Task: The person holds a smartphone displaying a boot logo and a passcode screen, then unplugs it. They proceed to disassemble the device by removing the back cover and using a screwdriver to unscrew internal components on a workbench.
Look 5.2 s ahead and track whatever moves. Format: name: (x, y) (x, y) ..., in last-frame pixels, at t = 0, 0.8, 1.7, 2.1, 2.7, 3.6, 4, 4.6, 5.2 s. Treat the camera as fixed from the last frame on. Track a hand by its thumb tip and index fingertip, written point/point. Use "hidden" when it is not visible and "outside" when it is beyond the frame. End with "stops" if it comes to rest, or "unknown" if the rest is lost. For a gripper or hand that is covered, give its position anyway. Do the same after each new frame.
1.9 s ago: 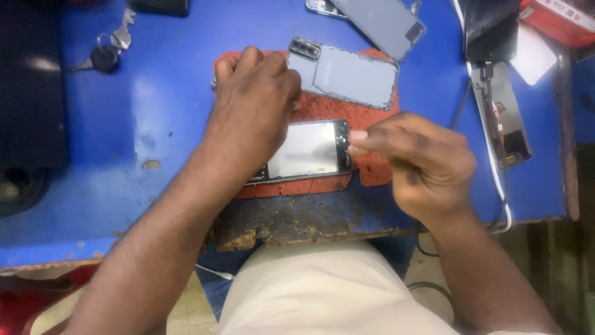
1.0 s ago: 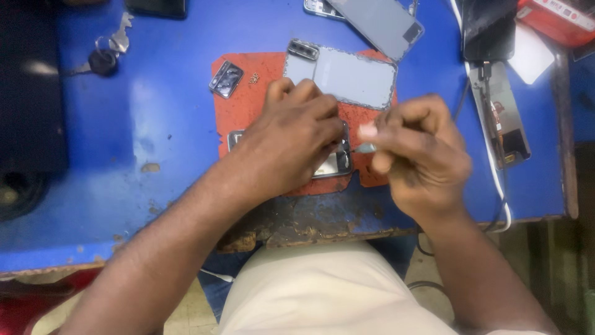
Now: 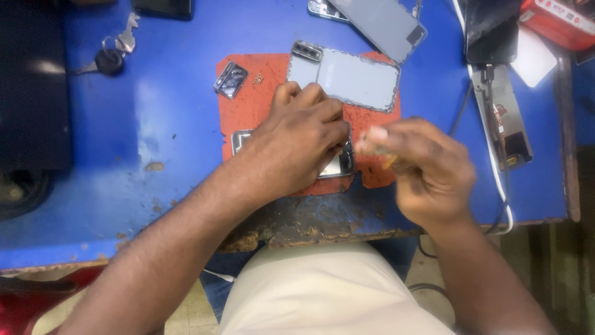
small green and yellow screwdriver: (381, 153) (427, 132) (391, 138) (386, 137) (379, 137) (378, 142) (372, 138) (373, 131) (389, 132)
left hand: (339, 151)/(339, 141) (341, 170)/(349, 146) (290, 91)/(300, 84) (286, 95)/(298, 89) (284, 104)/(303, 95) (334, 149)/(338, 135) (334, 149)/(338, 135) (339, 150)/(341, 133) (343, 153)/(342, 133)
right hand: (390, 151)/(376, 133) (423, 128)/(452, 103) (384, 134)/(399, 108) (385, 143)/(366, 139) (368, 142)/(382, 118) (374, 134)/(359, 123) (385, 133)/(367, 115) (385, 132)/(370, 111) (386, 128)/(397, 103)

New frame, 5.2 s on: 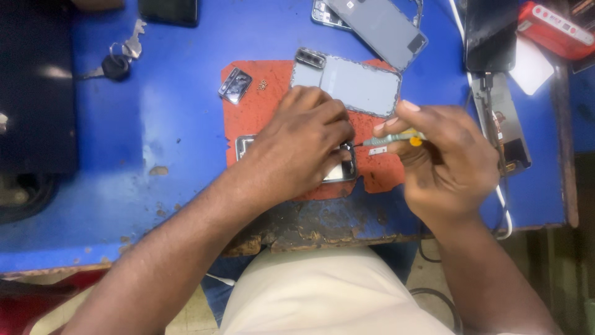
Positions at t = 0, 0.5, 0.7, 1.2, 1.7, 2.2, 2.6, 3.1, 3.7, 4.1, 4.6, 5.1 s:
small green and yellow screwdriver: (394, 138) (399, 120) (396, 120) (386, 130) (378, 116) (382, 120) (384, 122) (377, 118) (396, 121) (384, 120) (370, 132) (371, 117)
left hand: (347, 158)/(347, 138) (295, 104)/(302, 103) (284, 103)/(292, 100) (295, 106)/(293, 107) (305, 109)/(299, 106) (332, 136)/(337, 134) (332, 137)/(336, 134) (335, 138)/(340, 133) (338, 134)/(339, 120) (301, 110)/(302, 106) (317, 117)/(311, 106) (330, 139)/(335, 120)
right hand: (391, 134)/(404, 109) (396, 113)/(407, 92) (393, 112)/(402, 91) (390, 119)/(379, 112) (381, 111)/(365, 95) (380, 113)/(372, 96) (379, 118)/(370, 101) (373, 124)/(372, 94) (387, 111)/(404, 81) (376, 114)/(384, 85) (355, 126)/(357, 114) (364, 112)/(355, 100)

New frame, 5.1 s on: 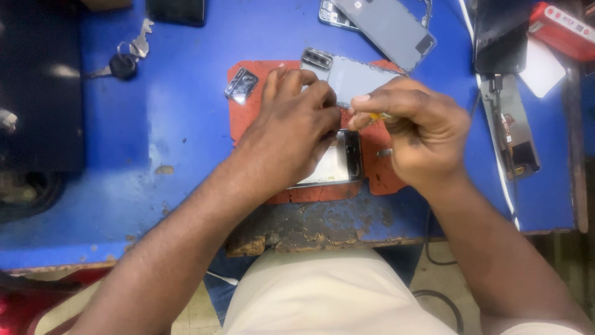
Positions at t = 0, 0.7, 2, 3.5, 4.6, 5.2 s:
small green and yellow screwdriver: (375, 116) (373, 116) (391, 118) (374, 117) (405, 117) (394, 114)
left hand: (334, 138)/(338, 120) (332, 138)/(334, 122) (335, 142)/(337, 122) (338, 141)/(341, 121) (345, 133)/(345, 118) (348, 122)/(342, 116)
right hand: (368, 111)/(358, 99) (380, 113)/(364, 96) (389, 112)/(398, 81) (372, 119)/(367, 95) (396, 109)/(413, 81) (389, 113)/(392, 87)

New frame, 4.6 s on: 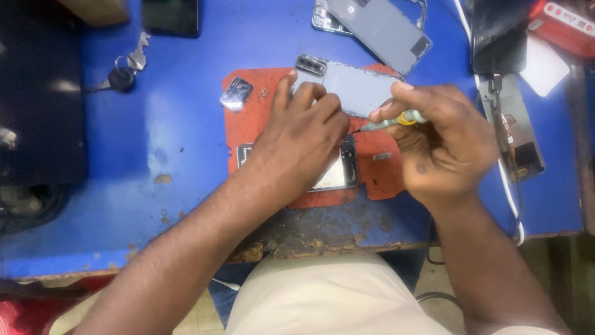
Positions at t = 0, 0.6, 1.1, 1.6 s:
small green and yellow screwdriver: (392, 122) (384, 119) (384, 118) (473, 96)
left hand: (339, 139)/(338, 124) (342, 128)/(336, 121) (291, 107)/(291, 100) (286, 111)/(285, 105)
right hand: (384, 114)/(397, 87) (380, 118)/(379, 93) (376, 116)/(379, 92) (445, 96)/(464, 69)

